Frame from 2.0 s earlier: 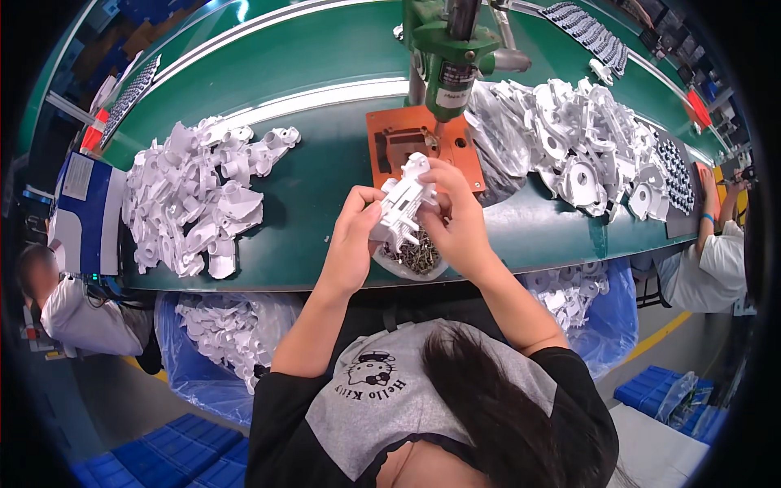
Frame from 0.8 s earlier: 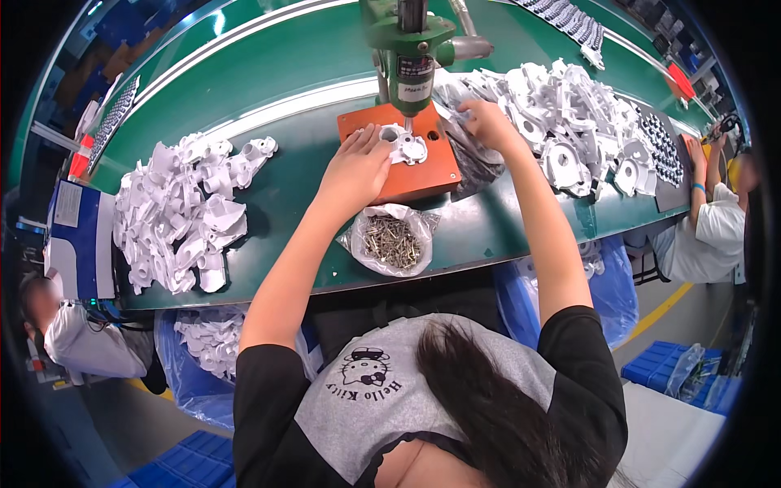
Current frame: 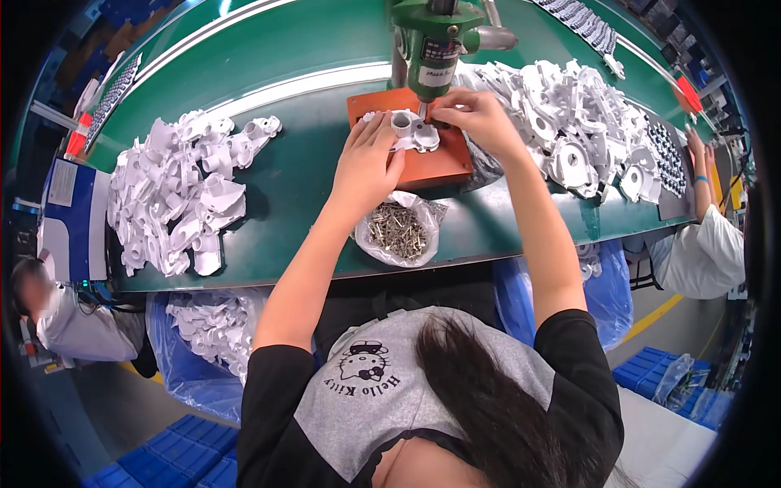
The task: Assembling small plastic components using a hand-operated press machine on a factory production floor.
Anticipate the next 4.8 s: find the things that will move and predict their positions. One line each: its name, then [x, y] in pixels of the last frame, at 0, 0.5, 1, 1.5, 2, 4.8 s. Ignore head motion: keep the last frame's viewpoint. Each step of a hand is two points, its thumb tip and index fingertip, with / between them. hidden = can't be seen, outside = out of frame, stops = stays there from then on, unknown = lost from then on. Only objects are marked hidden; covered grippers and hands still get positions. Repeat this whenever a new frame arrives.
white plastic housing assembly: [408, 131] [401, 132] [404, 133] [403, 133] [401, 133] [394, 120]
left hand: [399, 148]/[392, 118] [401, 147]/[394, 131] [402, 148]/[395, 113] [401, 148]/[393, 113] [400, 148]/[391, 121] [388, 117]/[364, 103]
right hand: [438, 112]/[437, 110] [430, 114]/[442, 95] [395, 237]/[394, 233] [389, 234]/[390, 227] [435, 130]/[434, 124] outside

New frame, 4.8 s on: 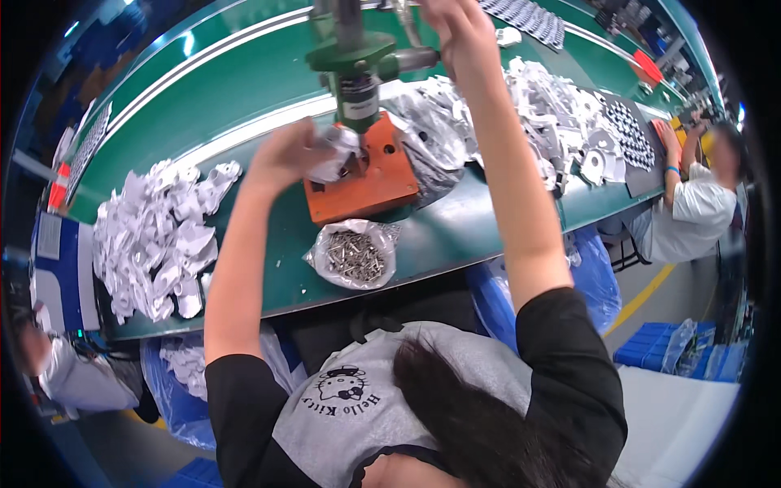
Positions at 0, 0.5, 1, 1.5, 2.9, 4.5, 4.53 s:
white plastic housing assembly: [332, 152] [282, 69] [282, 69] [282, 69] hidden hidden hidden
white plastic housing with tube socket: [195, 244] [195, 244] [197, 241] [223, 218] [342, 215] [349, 158] [349, 157]
white plastic cover plate: hidden [526, 164] [526, 157] [511, 173] [357, 237] [362, 163] [362, 163]
left hand: [333, 148]/[310, 138] [271, 150]/[254, 135] [189, 228]/[169, 225] [215, 226]/[205, 214] [306, 202]/[330, 188] [348, 178]/[344, 166] [349, 179]/[343, 167]
right hand: [444, 4]/[431, 0] [525, 179]/[536, 160] [523, 174]/[531, 170] [532, 160]/[542, 163] [380, 230]/[377, 203] [442, 126]/[439, 119] [435, 127]/[432, 120]

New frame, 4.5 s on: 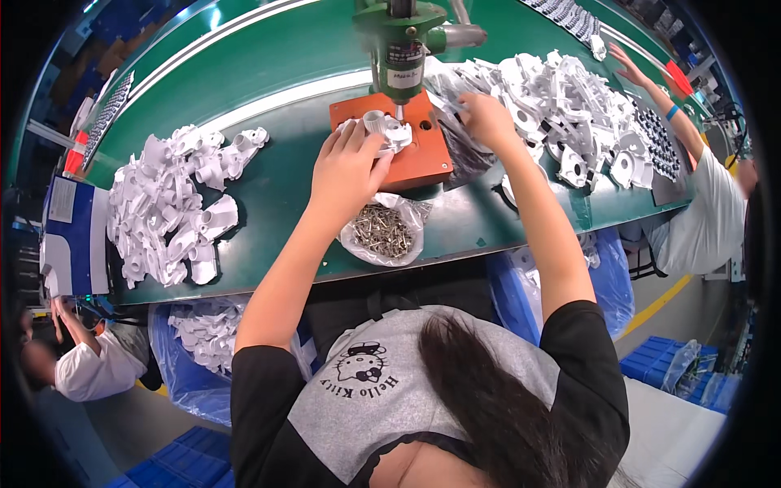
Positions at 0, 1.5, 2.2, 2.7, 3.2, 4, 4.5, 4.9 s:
white plastic housing with tube socket: [383, 131] [374, 131] [370, 135] [369, 136] [370, 135] [365, 131] [361, 128] [361, 126]
small metal pin: hidden hidden hidden hidden [405, 181] [412, 122] stops
left hand: [381, 153]/[376, 141] [403, 177]/[389, 141] [404, 183]/[390, 142] [406, 182]/[390, 140] [403, 185]/[388, 139] [407, 185]/[390, 147] [413, 188]/[392, 150] [414, 188]/[392, 150]
right hand: [469, 110]/[466, 104] [408, 120]/[411, 118] [399, 233]/[398, 223] [397, 235]/[396, 231] [409, 181]/[409, 183] [412, 113]/[413, 116] [411, 118]/[415, 123] [409, 124]/[413, 121]

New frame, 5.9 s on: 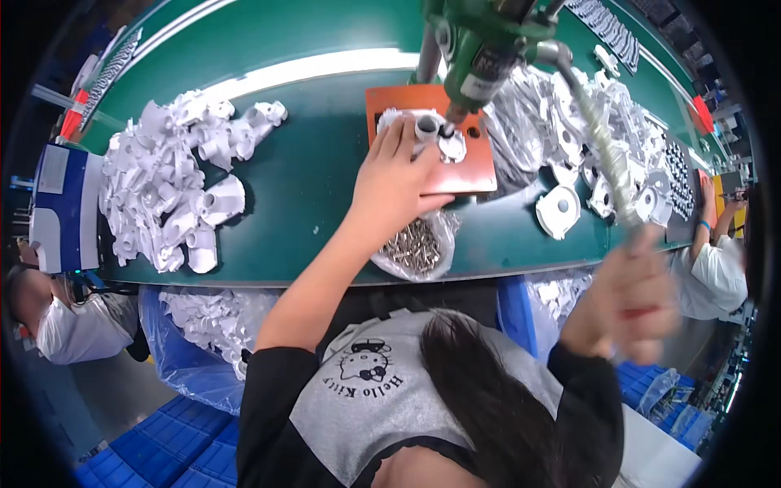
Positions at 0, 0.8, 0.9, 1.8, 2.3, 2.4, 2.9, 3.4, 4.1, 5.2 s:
white plastic housing with tube socket: [426, 132] [342, 48] [339, 49] [314, 71] [314, 71] [314, 71] [314, 71] [314, 71] [314, 71] hidden
white plastic cover plate: [448, 146] [351, 44] [346, 47] [315, 72] [315, 72] [315, 72] [315, 72] [315, 72] [315, 72] hidden
white plastic housing with tube socket: [262, 120] [262, 120] [262, 120] [378, 163] [408, 209] [404, 203] [426, 206] [388, 149] [415, 140] [416, 141]
white plastic cover plate: [558, 211] [558, 211] [558, 211] [519, 236] [452, 212] [447, 207] [449, 206] [406, 150] [435, 152] [435, 154]
metal press lever: [600, 140] [534, 10] stops
small black round cap: [445, 131] [350, 35] hidden hidden hidden hidden hidden hidden hidden hidden
left hand: [439, 194]/[430, 146] [369, 68]/[347, 48] [359, 58]/[334, 41] [335, 148]/[346, 124] [395, 217]/[391, 181] [395, 215]/[393, 182] [423, 235]/[410, 184] [368, 173]/[345, 142] [413, 166]/[414, 155] [431, 182]/[416, 154]
right hand: [619, 299]/[609, 291] [605, 117]/[597, 89] [604, 157]/[602, 131] [555, 218]/[530, 184] [484, 188]/[449, 170] [480, 188]/[449, 171] [474, 180]/[448, 166] [512, 137]/[514, 129] [511, 123]/[515, 119] [445, 127]/[453, 108]

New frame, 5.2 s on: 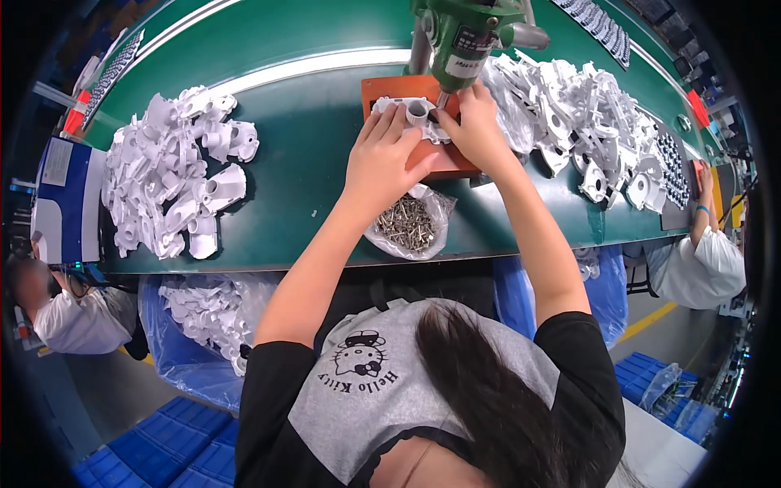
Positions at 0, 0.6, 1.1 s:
right hand: [440, 107]/[447, 91] [438, 220]/[437, 214] [433, 220]/[434, 216]

